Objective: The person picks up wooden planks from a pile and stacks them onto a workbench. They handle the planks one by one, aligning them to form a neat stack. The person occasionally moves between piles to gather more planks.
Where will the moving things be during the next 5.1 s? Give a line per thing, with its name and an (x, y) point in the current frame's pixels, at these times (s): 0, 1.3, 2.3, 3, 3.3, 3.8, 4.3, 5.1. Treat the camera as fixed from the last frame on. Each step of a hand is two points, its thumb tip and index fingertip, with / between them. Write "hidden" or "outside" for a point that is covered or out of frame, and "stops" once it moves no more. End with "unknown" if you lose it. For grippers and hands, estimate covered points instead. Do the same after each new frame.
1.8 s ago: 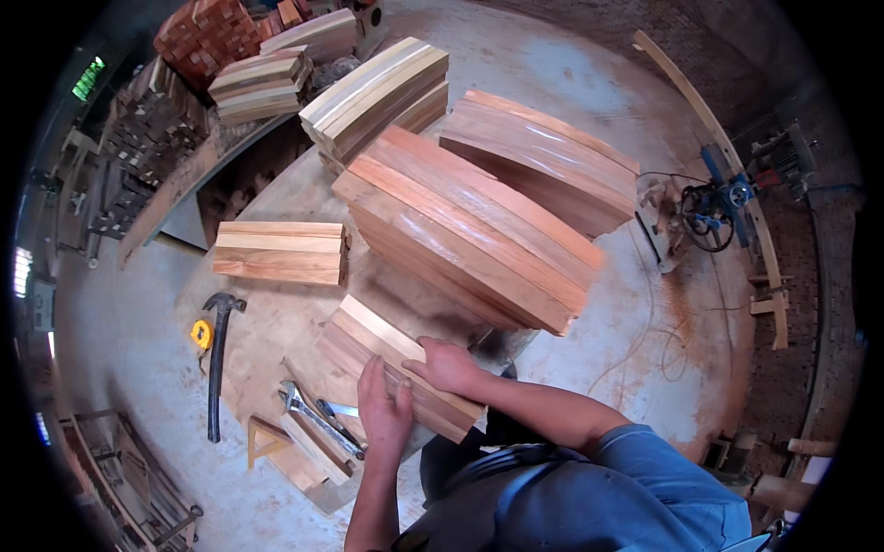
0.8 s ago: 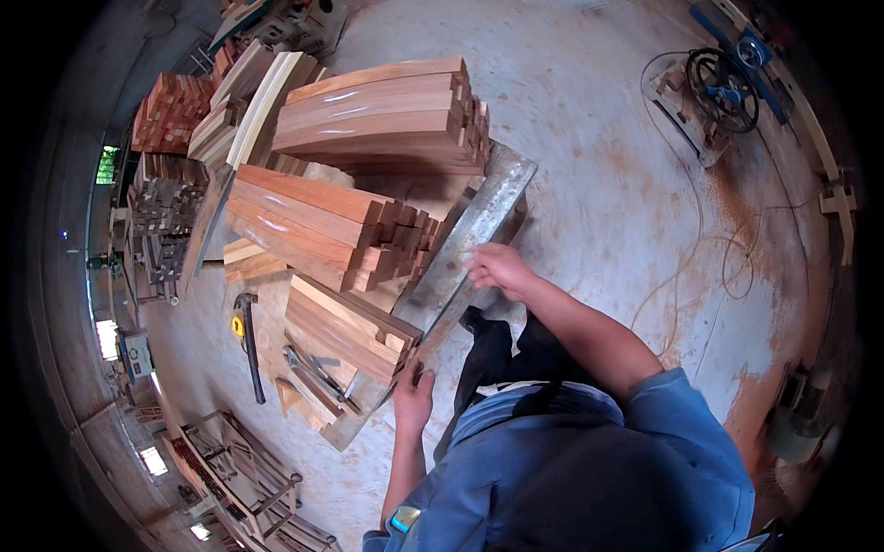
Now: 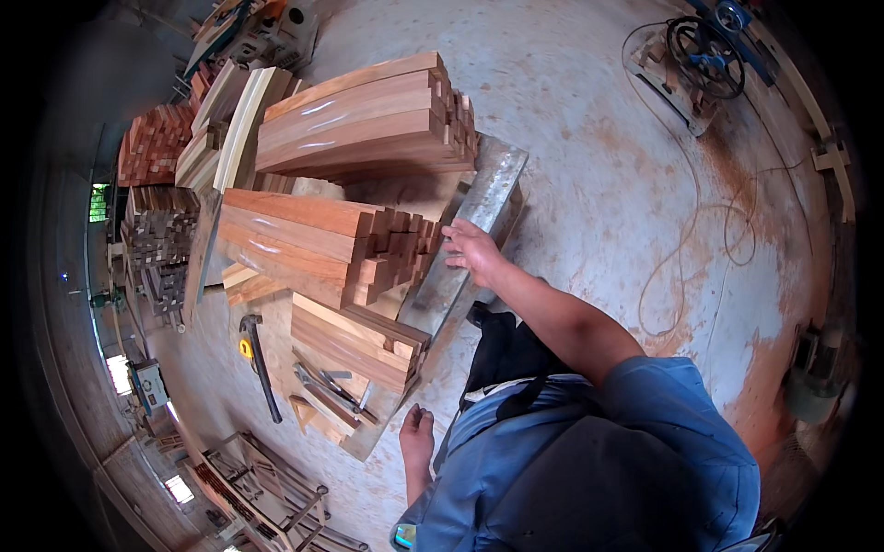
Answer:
left hand: (428, 413)/(418, 405) (437, 422)/(426, 413) (437, 425)/(426, 418) (442, 423)/(430, 417) (439, 414)/(427, 405) (449, 393)/(436, 379) (447, 380)/(438, 366) (455, 374)/(441, 362)
right hand: (450, 233)/(454, 223) (429, 224)/(425, 208) (411, 223)/(402, 198) (487, 237)/(486, 251) (587, 281)/(590, 290) (617, 295)/(616, 302) (578, 253)/(579, 264) (483, 169)/(484, 166)

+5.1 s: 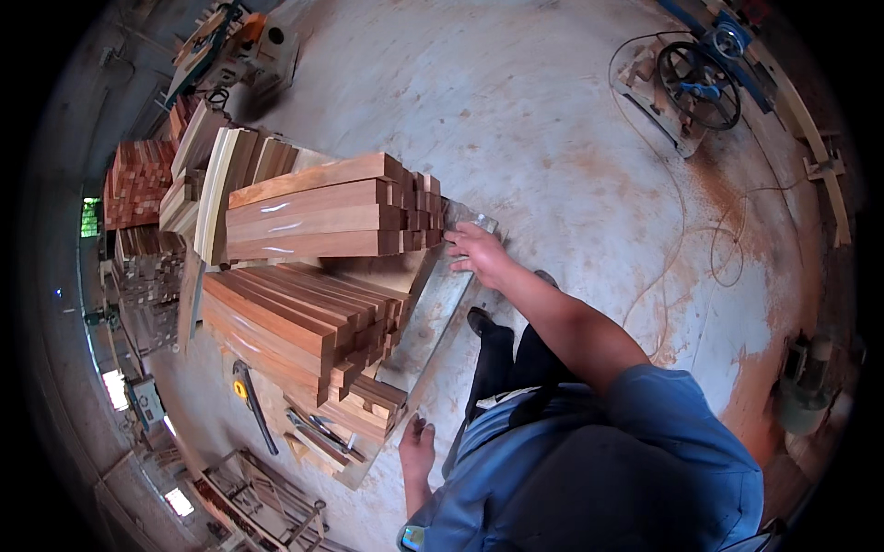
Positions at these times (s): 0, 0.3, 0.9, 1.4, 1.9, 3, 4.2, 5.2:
left hand: (431, 426)/(419, 414) (464, 425)/(449, 416) (475, 426)/(460, 419) (474, 428)/(460, 422) (476, 427)/(461, 421) (475, 426)/(460, 420) (601, 483)/(632, 429) (549, 547)/(560, 498)
right hand: (451, 236)/(455, 227) (446, 238)/(447, 231) (446, 236)/(448, 230) (447, 237)/(445, 229) (440, 238)/(431, 234) (419, 241)/(406, 240) (592, 295)/(579, 298) (573, 319)/(561, 318)

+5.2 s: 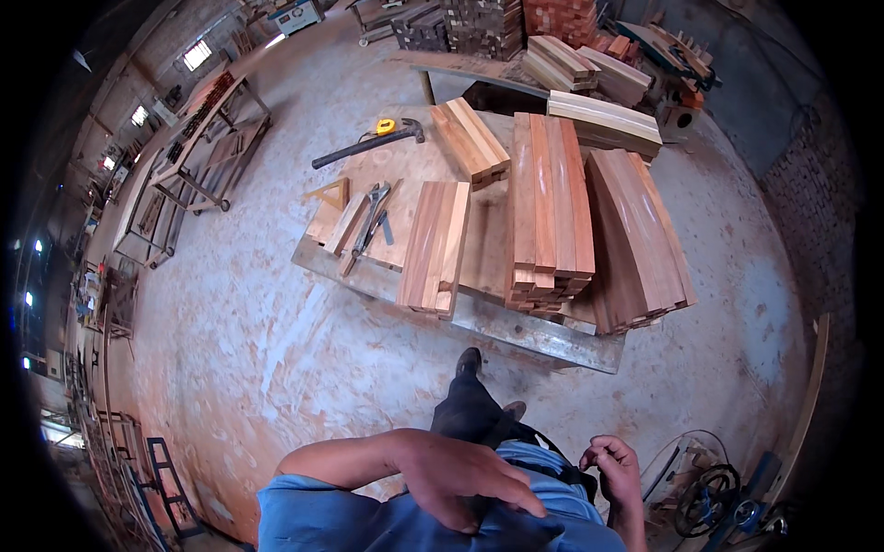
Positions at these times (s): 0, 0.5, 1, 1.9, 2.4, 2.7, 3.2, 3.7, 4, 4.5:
left hand: (465, 531)/(544, 509) (447, 525)/(519, 503) (399, 317)/(397, 304) (384, 243)/(380, 241) (397, 245)/(391, 245) (405, 243)/(395, 239) (397, 236)/(390, 234) (400, 243)/(396, 238) (390, 242)/(384, 240) (374, 245)/(371, 248)
right hand: (598, 454)/(592, 445) (581, 450)/(574, 441) (546, 444)/(543, 437) (515, 446)/(517, 443) (515, 440)/(516, 438) (513, 438)/(514, 436) (508, 438)/(510, 435) (512, 437)/(513, 436) (525, 428)/(526, 426) (547, 436)/(545, 436)

